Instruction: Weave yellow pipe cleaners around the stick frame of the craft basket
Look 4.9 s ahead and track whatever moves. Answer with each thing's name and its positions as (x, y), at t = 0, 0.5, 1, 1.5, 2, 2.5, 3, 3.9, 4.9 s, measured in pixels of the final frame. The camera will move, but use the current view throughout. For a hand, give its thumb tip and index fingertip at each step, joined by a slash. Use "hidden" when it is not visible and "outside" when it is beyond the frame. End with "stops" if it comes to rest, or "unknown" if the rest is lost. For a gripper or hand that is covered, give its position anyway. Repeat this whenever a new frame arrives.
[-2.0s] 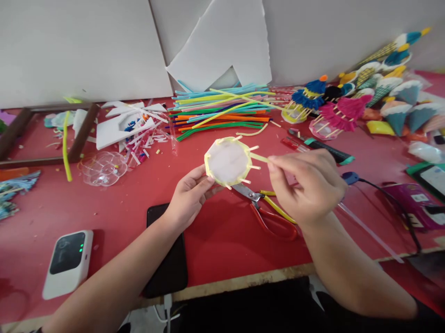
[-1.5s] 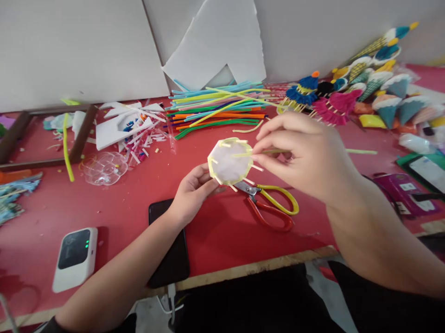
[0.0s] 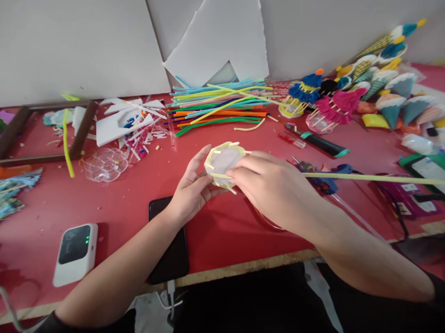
white craft basket with yellow rim and stick frame: (225, 164) (222, 160) (222, 162) (222, 162) (220, 159) (220, 156) (220, 158) (220, 154) (226, 153)
pale yellow pipe cleaner: (320, 175) (311, 175) (306, 163) (304, 160) (307, 143) (280, 178) (282, 190) (285, 184) (264, 159)
left hand: (218, 177)/(211, 147) (215, 175)/(218, 166) (215, 177)/(222, 166) (215, 179)/(223, 168) (208, 166)/(218, 155) (210, 166)/(216, 151) (210, 166)/(220, 158) (215, 169)/(221, 162) (220, 172)/(221, 161)
right hand: (239, 177)/(232, 183) (233, 175)/(234, 188) (236, 181)/(231, 190) (242, 178)/(228, 189) (249, 153)/(227, 154) (226, 181)/(221, 182) (233, 177)/(220, 180) (232, 175)/(229, 176) (249, 163)/(252, 160)

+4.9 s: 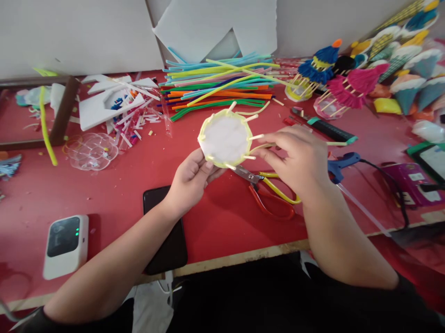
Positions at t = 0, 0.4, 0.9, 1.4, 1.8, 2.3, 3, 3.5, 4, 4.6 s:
white craft basket with yellow rim and stick frame: (225, 139) (231, 142) (235, 152) (216, 136) (213, 133) (199, 131) (217, 141) (221, 140) (220, 140) (217, 140)
pale yellow pipe cleaner: (268, 145) (268, 145) (266, 148) (239, 165) (232, 176) (271, 171) (296, 169) (288, 175) (290, 178) (283, 169)
left hand: (219, 160)/(220, 148) (223, 162)/(227, 155) (214, 167)/(223, 156) (206, 154)/(210, 145) (207, 154)/(211, 145) (199, 152)/(194, 146) (211, 159)/(210, 148) (214, 160)/(213, 149) (214, 156)/(213, 151) (210, 155)/(209, 153)
right hand: (251, 150)/(254, 147) (265, 145)/(258, 147) (269, 148)/(261, 154) (234, 173)/(230, 166) (225, 180)/(222, 180) (228, 179)/(216, 179) (243, 158)/(230, 158) (245, 159)/(225, 156) (240, 162)/(226, 159) (242, 164)/(220, 161)

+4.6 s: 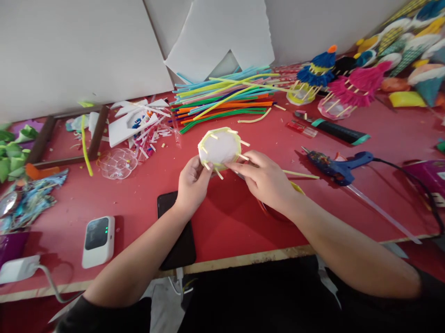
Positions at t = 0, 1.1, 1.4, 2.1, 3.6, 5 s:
white craft basket with yellow rim and stick frame: (220, 148) (228, 154) (229, 154) (225, 154) (221, 154) (203, 140)
pale yellow pipe cleaner: (285, 172) (283, 164) (281, 168) (283, 158) (286, 159) (252, 209)
left hand: (214, 162)/(213, 160) (225, 171)/(226, 167) (225, 172)/(227, 169) (221, 168)/(224, 167) (217, 167)/(220, 162) (196, 155)/(195, 156)
right hand: (245, 169)/(224, 167) (230, 176)/(227, 178) (229, 175)/(227, 179) (228, 171)/(230, 175) (237, 167)/(233, 168) (293, 170)/(287, 166)

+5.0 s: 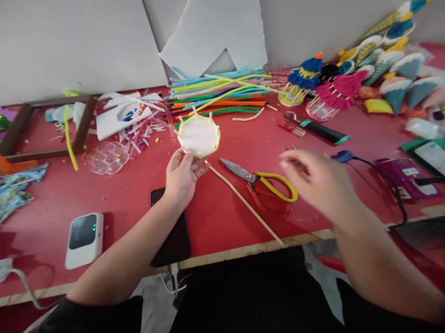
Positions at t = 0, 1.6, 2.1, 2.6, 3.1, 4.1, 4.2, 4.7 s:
white craft basket with yellow rim and stick frame: (198, 135) (223, 147) stops
blue hot glue gun: (341, 157) (276, 169) (261, 171) stops
left hand: (191, 150)/(191, 151) (214, 167)/(218, 154) (210, 152)/(214, 156) (210, 152)/(216, 155) stops
right hand: (284, 166)/(278, 162) (258, 174)/(256, 170) (260, 176)/(253, 172) (257, 177)/(256, 177) (258, 176)/(260, 177) (262, 179)/(267, 180) stops

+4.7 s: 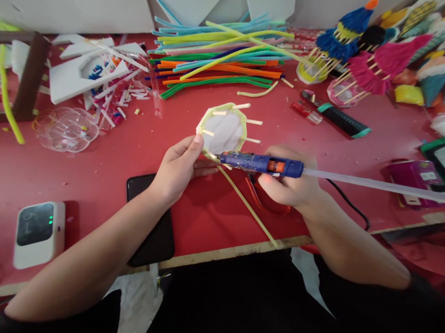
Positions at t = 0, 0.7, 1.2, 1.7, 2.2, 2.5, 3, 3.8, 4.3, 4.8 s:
blue hot glue gun: (261, 164) (262, 163) (262, 163) (263, 160) (260, 165) (260, 165) (262, 162) (262, 161) (264, 159) (272, 157)
left hand: (205, 132)/(214, 139) (204, 132)/(210, 143) (204, 133)/(210, 141) (202, 132)/(210, 138) (205, 131)/(211, 141) (207, 133)/(210, 148) (206, 132)/(210, 144) (207, 130)/(211, 141) stops
right hand: (265, 174)/(274, 175) (267, 173)/(282, 176) (267, 173)/(287, 174) (267, 170)/(283, 173) (267, 174)/(273, 176) (267, 174)/(279, 177) (267, 173)/(284, 174) (269, 172)/(287, 172) (271, 170)/(288, 170) (274, 169)/(286, 171)

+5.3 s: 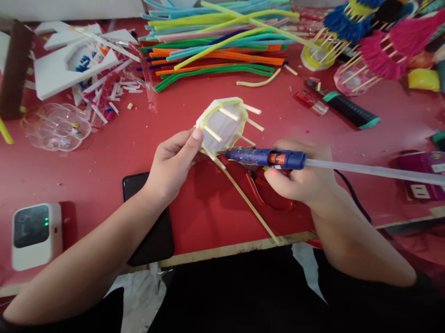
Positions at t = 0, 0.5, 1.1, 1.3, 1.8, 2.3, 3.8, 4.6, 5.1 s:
white craft basket with yellow rim and stick frame: (221, 127) (221, 125) (220, 125) (220, 124) (218, 124) (218, 123) (211, 118) stops
blue hot glue gun: (264, 157) (266, 155) (268, 154) (270, 152) (271, 150) (272, 150) (274, 149) (275, 148) (277, 147)
left hand: (204, 127)/(207, 143) (202, 128)/(205, 144) (202, 128)/(206, 142) (201, 127)/(205, 141) (202, 127)/(206, 139) (203, 127)/(207, 141) (191, 120)/(196, 131) (187, 117)/(194, 128) (185, 119)/(193, 128)
right hand: (271, 169)/(287, 168) (273, 167)/(290, 166) (274, 165)/(292, 165) (275, 164)/(294, 164) (278, 163)/(295, 163) (278, 163)/(295, 164) (276, 163)/(292, 163) (277, 163)/(297, 164) (278, 162)/(297, 164)

